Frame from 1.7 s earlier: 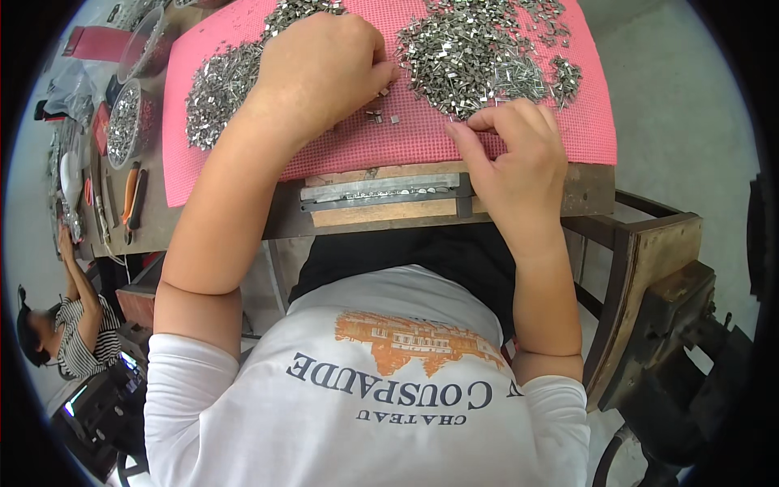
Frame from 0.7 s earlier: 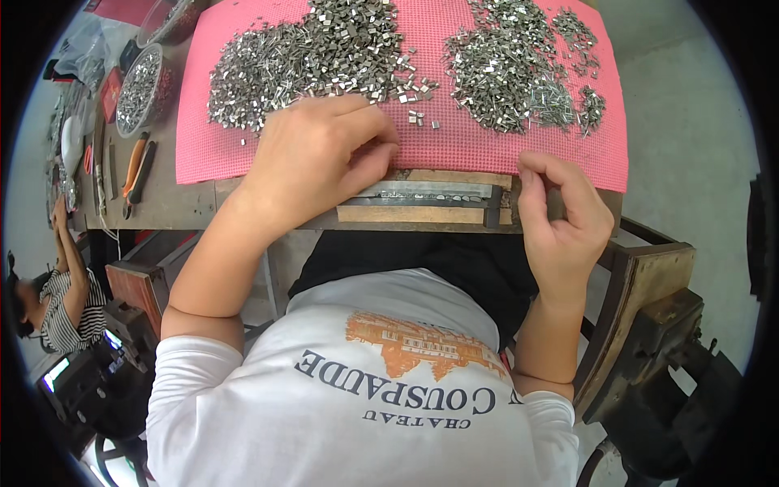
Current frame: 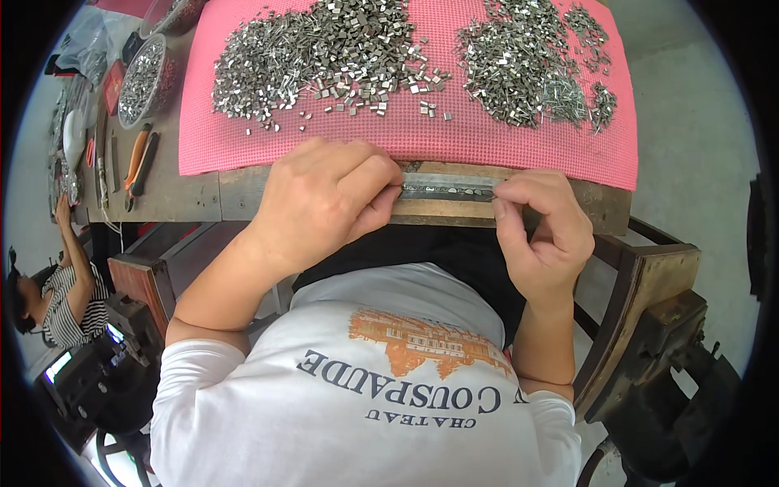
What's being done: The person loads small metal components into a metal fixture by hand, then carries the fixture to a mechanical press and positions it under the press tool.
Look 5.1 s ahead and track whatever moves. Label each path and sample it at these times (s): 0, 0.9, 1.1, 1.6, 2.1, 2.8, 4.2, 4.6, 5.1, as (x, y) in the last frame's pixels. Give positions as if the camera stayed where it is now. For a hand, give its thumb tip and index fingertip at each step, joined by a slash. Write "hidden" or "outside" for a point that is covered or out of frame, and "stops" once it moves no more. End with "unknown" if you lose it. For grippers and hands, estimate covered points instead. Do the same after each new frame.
left hand: (375, 187)/(382, 181) (380, 196)/(387, 185) (386, 196)/(393, 172) (418, 56)/(417, 48) (405, 52)/(403, 51) (418, 136)/(399, 119) (386, 191)/(394, 179) (396, 203)/(408, 189) (407, 53)/(408, 41)
right hand: (500, 200)/(500, 186) (474, 197)/(459, 154) (468, 197)/(456, 155) (490, 103)/(493, 91) (458, 53)/(462, 56) (496, 146)/(490, 130) (443, 208)/(425, 172) (473, 187)/(465, 139) (485, 102)/(487, 87)

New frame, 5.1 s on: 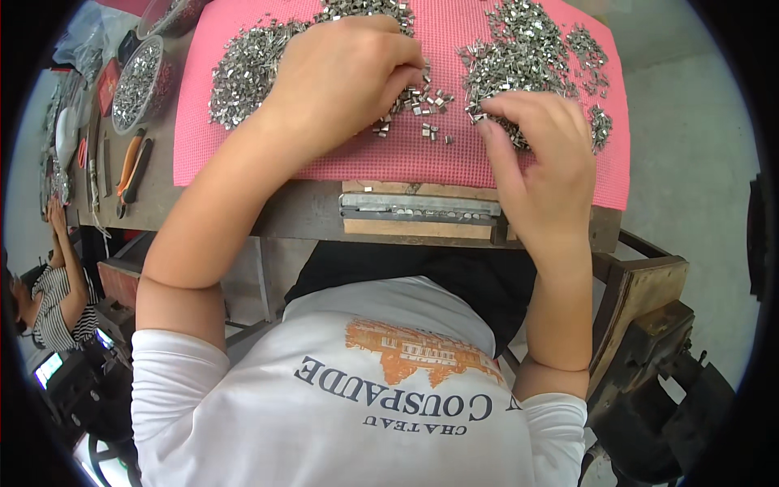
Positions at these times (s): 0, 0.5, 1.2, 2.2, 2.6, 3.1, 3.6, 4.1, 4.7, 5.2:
left hand: (412, 71)/(414, 59) (406, 68)/(410, 62) (420, 53)/(417, 44) (420, 79)/(414, 67) (407, 68)/(402, 63) (400, 149)/(397, 139) (390, 153)/(399, 145) (402, 202)/(411, 194) (404, 219)/(422, 208) (446, 101)/(447, 87)
right hand: (488, 125)/(491, 111) (475, 54)/(475, 52) (510, 160)/(504, 146) (466, 214)/(464, 207) (465, 216)/(464, 206) (456, 218)/(456, 211) (449, 215)/(448, 207) (449, 224)/(447, 209) (472, 206)/(474, 174) (480, 206)/(483, 177)

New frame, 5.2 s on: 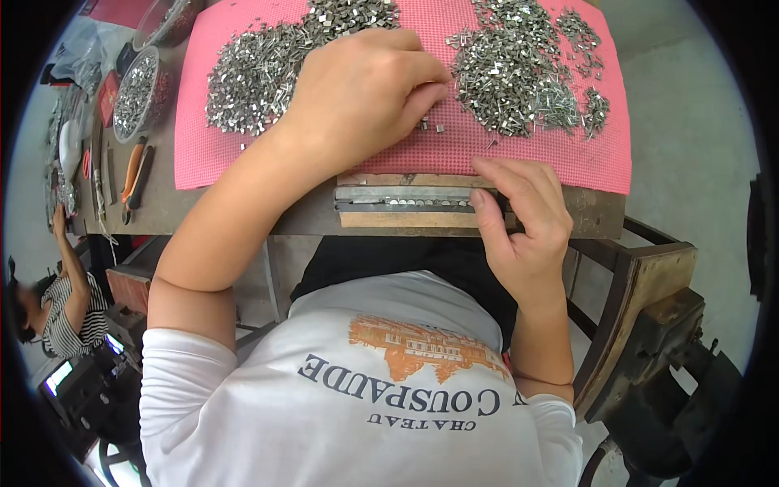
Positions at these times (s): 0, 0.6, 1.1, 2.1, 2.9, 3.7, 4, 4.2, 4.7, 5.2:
left hand: (437, 90)/(436, 76) (424, 57)/(429, 47) (441, 48)/(445, 37) (410, 80)/(400, 69) (378, 139)/(374, 138) (372, 144)/(376, 134) (383, 149)/(383, 145) (403, 191)/(410, 182) (404, 202)/(415, 195) (407, 207)/(423, 198)
right hand: (478, 195)/(478, 164) (498, 181)/(503, 152) (511, 175)/(515, 147) (595, 165)/(602, 155) (563, 151)/(559, 118) (563, 169)/(568, 170) (547, 160)/(555, 163) (552, 158)/(558, 162) (523, 190)/(525, 185) (464, 205)/(473, 196)

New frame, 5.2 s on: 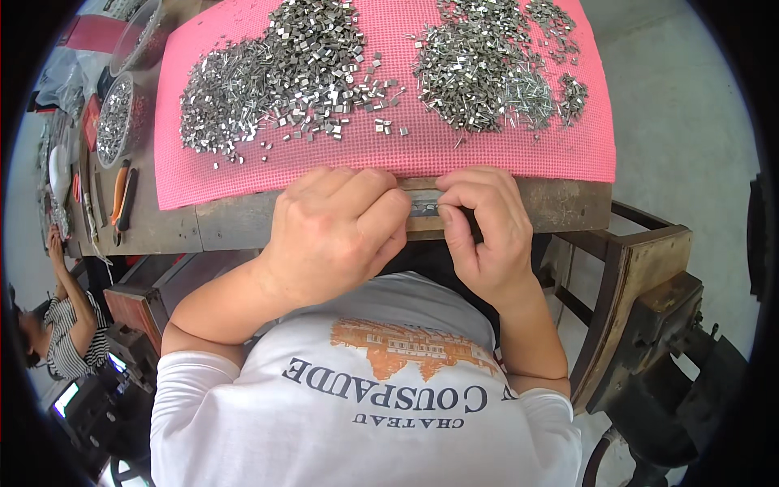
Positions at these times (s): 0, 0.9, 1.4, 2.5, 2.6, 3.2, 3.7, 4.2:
left hand: (382, 213)/(396, 204) (383, 205)/(392, 199) (380, 207)/(388, 201) (448, 152)/(462, 137) (471, 135)/(486, 119) (504, 132)/(526, 129) (502, 132)/(511, 131) (441, 135)/(455, 132)
right hand: (440, 207)/(447, 198) (444, 218)/(439, 192) (468, 198)/(476, 156) (542, 154)/(535, 124) (542, 162)/(528, 133) (551, 156)/(558, 145) (547, 142)/(553, 137) (540, 135)/(547, 135)

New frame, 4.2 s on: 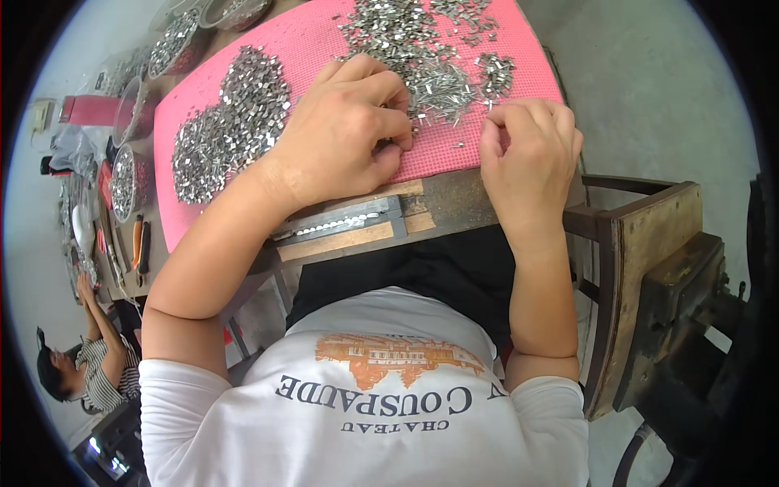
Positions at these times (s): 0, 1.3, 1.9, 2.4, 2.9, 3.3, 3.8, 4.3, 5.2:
long grooved metal fixture: (337, 224) (337, 224) (337, 224) (337, 224) (337, 224) (337, 224) (337, 224) (337, 224) (391, 269)
left hand: (383, 149)/(395, 143) (348, 218)/(354, 213) (353, 223)/(362, 213) (357, 229)/(363, 218) (367, 237)/(378, 218) (305, 201)/(284, 142) (291, 195)/(268, 148) (298, 192)/(271, 145) (369, 272)/(388, 233)
right hand: (491, 123)/(496, 121) (399, 214)/(393, 202) (400, 225)/(390, 204) (383, 221)/(378, 211) (390, 226)/(383, 220) (403, 216)/(395, 207) (406, 215)/(398, 206) (408, 222)/(391, 202) (433, 264)/(420, 229)

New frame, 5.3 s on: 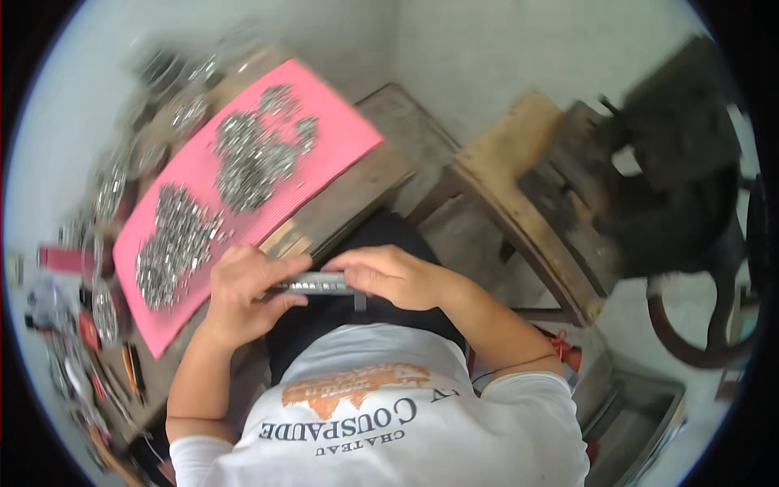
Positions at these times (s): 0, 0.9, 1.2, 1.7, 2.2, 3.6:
long grooved metal fixture: (316, 285) (557, 191) (563, 178) (566, 170) (570, 158) (587, 141)
large press handwheel: (704, 304) (704, 304) (704, 304) (704, 304) (722, 298) (710, 288)
left hand: (305, 301)/(304, 262) (525, 241)/(542, 191) (529, 210)/(542, 175) (530, 198)/(547, 184) (534, 170)/(544, 159) (574, 182)/(572, 133)
right hand: (344, 276)/(325, 272) (554, 214)/(531, 209) (551, 214)/(532, 208) unknown

